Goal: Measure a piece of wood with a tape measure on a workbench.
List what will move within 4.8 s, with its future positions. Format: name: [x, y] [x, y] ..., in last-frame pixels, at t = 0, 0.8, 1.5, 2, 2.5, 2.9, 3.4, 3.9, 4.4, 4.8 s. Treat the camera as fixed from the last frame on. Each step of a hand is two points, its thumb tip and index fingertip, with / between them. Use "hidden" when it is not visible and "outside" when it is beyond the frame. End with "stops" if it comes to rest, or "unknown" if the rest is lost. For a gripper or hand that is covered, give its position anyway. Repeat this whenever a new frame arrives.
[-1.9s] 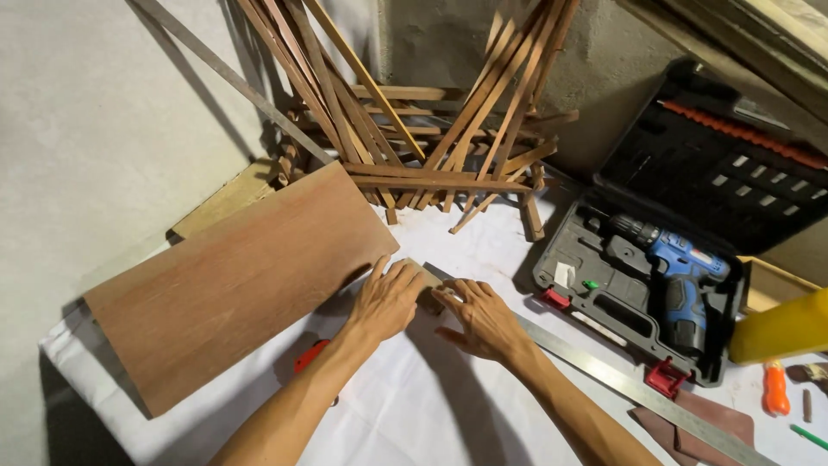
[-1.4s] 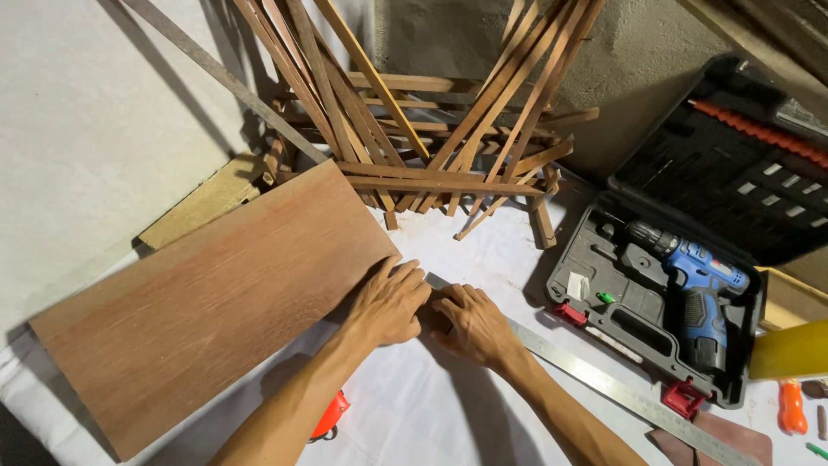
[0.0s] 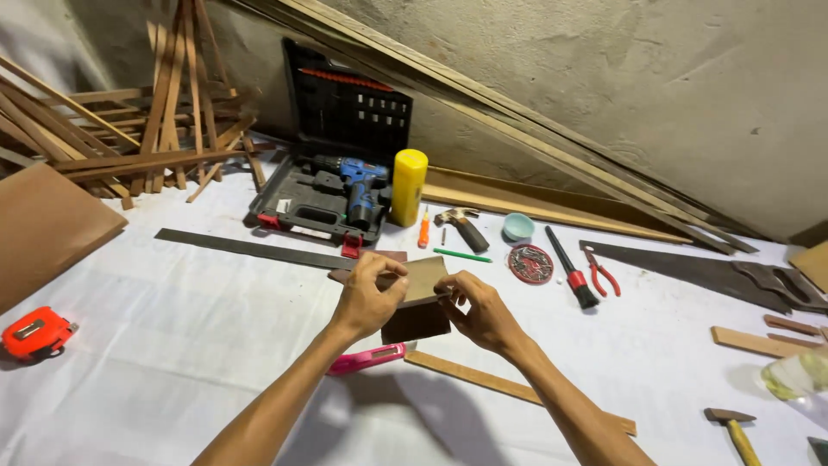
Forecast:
folded brown sandpaper: [417, 298] [483, 330] [480, 335] [459, 370] [459, 360] [459, 365] [474, 365] [474, 366] [472, 367] [490, 382]
thin flat wooden strip: [515, 390] [515, 390] [515, 390] [543, 406] [547, 396] [548, 401] [546, 393] [545, 387] [544, 393] [545, 394]
left hand: [405, 282]/[401, 278] [476, 326]/[468, 323] [486, 336]/[473, 306] [465, 366]/[449, 359] [464, 361]/[451, 353] [464, 364]/[452, 356] [473, 366]/[465, 359] [476, 369]/[465, 362] [475, 369]/[466, 359] [478, 379]/[486, 374]
right hand: [444, 307]/[440, 287] [496, 321]/[491, 326] [499, 332]/[483, 323] [505, 399]/[505, 384] [508, 389]/[509, 379] [510, 396]/[510, 378] [514, 396]/[513, 381] [512, 391]/[512, 377] [511, 395]/[512, 383] [513, 396]/[513, 384]

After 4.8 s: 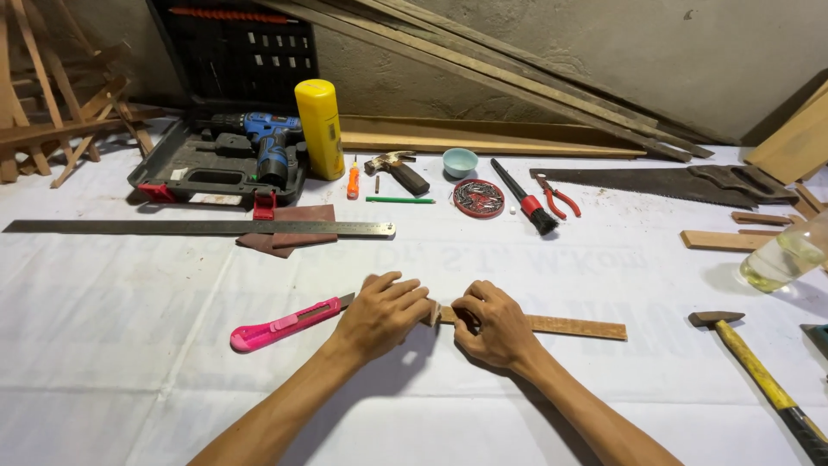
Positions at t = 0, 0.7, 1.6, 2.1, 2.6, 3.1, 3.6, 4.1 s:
folded brown sandpaper: [431, 313] [437, 325] [404, 326] [420, 327] [448, 323] [426, 338] [429, 350] [428, 351]
thin flat wooden strip: [499, 320] [490, 324] [501, 322] [487, 324] [485, 321] [475, 314] [447, 340] [447, 366]
left hand: [417, 313]/[424, 305] [437, 341]/[445, 313] [402, 349]/[417, 319] [418, 345]/[431, 319] [446, 334]/[457, 310] [415, 355]/[432, 328] [428, 363]/[435, 336] [423, 368]/[423, 340]
right hand: [461, 325]/[460, 313] [461, 325]/[460, 317] [480, 327]/[478, 320] [467, 327]/[459, 299] [465, 326]/[457, 286] [459, 333]/[447, 316] [458, 347]/[443, 327] [464, 378]/[445, 349]

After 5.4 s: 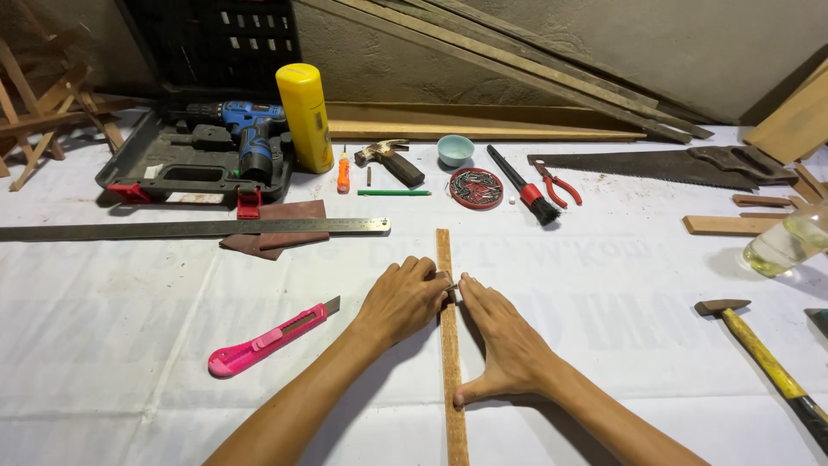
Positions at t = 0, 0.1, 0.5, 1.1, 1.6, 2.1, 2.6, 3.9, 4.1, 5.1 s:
folded brown sandpaper: [449, 290] [449, 287] [451, 356] [452, 333] [444, 268] [460, 339] [454, 331] [455, 366] [456, 362] [455, 253]
left hand: [444, 297]/[442, 288] [446, 293]/[441, 287] [447, 365]/[449, 356] [450, 343]/[448, 332] [442, 274]/[441, 268] [455, 351]/[459, 340] [451, 341]/[454, 330] [451, 375]/[454, 365] [452, 373]/[452, 362] [452, 262]/[452, 251]
right hand: [454, 408]/[468, 280] [455, 405]/[467, 279] [455, 397]/[463, 286] [456, 370]/[458, 294] [457, 383]/[463, 277] [459, 380]/[458, 278] [456, 377]/[464, 270] [457, 370]/[453, 277] [455, 373]/[452, 279] [453, 382]/[470, 271]

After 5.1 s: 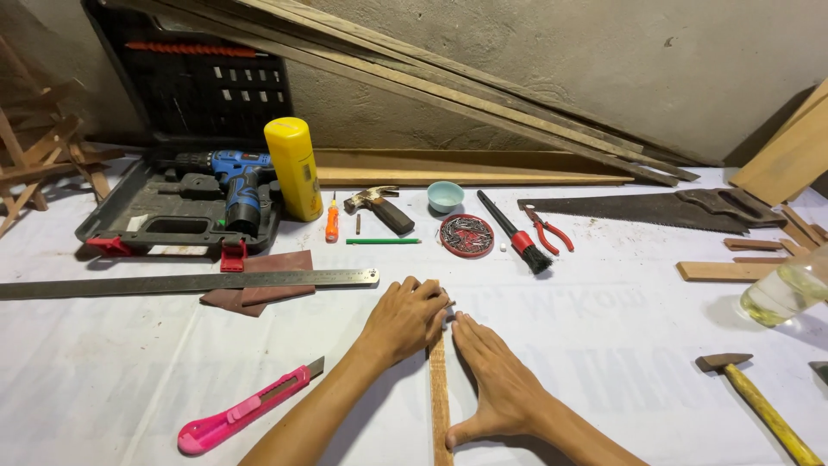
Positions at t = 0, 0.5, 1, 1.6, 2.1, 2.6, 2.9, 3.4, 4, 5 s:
folded brown sandpaper: [446, 304] [448, 429] [444, 386] [449, 292] [456, 392] [451, 423] [444, 359] [443, 294] [454, 438] [441, 304]
thin flat wooden strip: [439, 393] [445, 409] [442, 407] [442, 389] [444, 404] [444, 408] [441, 404] [441, 396] [446, 416] [444, 395]
left hand: [443, 314]/[444, 302] [442, 435]/[441, 422] [442, 396]/[434, 386] [445, 303]/[446, 292] [451, 400]/[453, 387] [444, 428]/[444, 414] [440, 368]/[436, 360] [440, 304]/[441, 293] [449, 447]/[450, 428] [438, 310]/[438, 303]
right hand: [445, 447]/[463, 323] [451, 438]/[450, 327] [450, 447]/[453, 331] [451, 449]/[464, 322] [451, 439]/[449, 329] [449, 437]/[447, 327] [449, 442]/[458, 324] [450, 453]/[460, 325] [461, 452]/[448, 329] [448, 450]/[461, 309]

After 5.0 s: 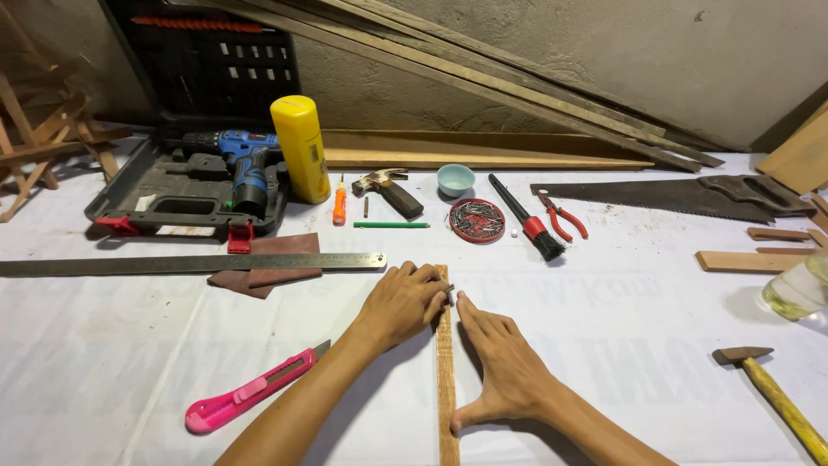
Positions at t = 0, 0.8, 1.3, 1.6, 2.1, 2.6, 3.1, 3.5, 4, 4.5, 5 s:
folded brown sandpaper: [446, 291] [446, 389] [479, 378] [567, 389] [637, 376] [626, 372] stops
thin flat wooden strip: [446, 382] [446, 399] [443, 398] [443, 398] [443, 398] [443, 398] [443, 398] [443, 398] [448, 397] [445, 364] [432, 378]
left hand: [443, 297]/[443, 290] [439, 388]/[449, 372] [471, 339]/[469, 369] [566, 392]/[562, 373] [630, 389]/[618, 338] [596, 385]/[593, 377] [506, 412]/[501, 391] [456, 395]/[422, 392] [457, 396]/[434, 376] [435, 370]/[441, 375] [445, 388]/[441, 364]
right hand: [449, 436]/[466, 297] [449, 408]/[452, 313] [507, 407]/[518, 358] [591, 382]/[587, 378] [653, 382]/[653, 334] [643, 385]/[646, 361] [531, 388]/[532, 356] [475, 384]/[466, 350] [460, 371]/[448, 342] [476, 358]/[462, 335] [486, 378]/[482, 361]

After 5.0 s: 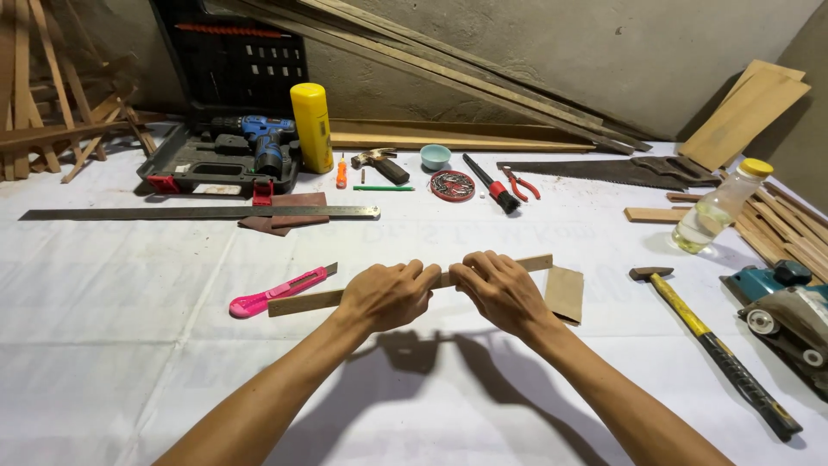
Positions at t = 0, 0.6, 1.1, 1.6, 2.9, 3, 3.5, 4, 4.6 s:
folded brown sandpaper: [564, 295] [564, 295] [564, 295] [564, 295] [566, 299] [567, 301] [524, 285] [419, 291] [366, 285]
thin flat wooden strip: [417, 283] [412, 258] [428, 248] stops
left hand: [427, 292]/[424, 274] [422, 262]/[419, 252] [425, 255]/[422, 244] [424, 254]/[424, 243] [506, 294]/[507, 277] [511, 295]/[512, 278] [525, 274]/[509, 254] [419, 287]/[423, 264] [372, 258]/[391, 256]
right hand: [458, 284]/[454, 270] [454, 265]/[448, 248] [457, 257]/[457, 240] [457, 257]/[459, 246] [563, 336]/[565, 262] [564, 334]/[566, 264] [525, 317]/[528, 246] [426, 318]/[421, 256] [386, 308]/[373, 247]

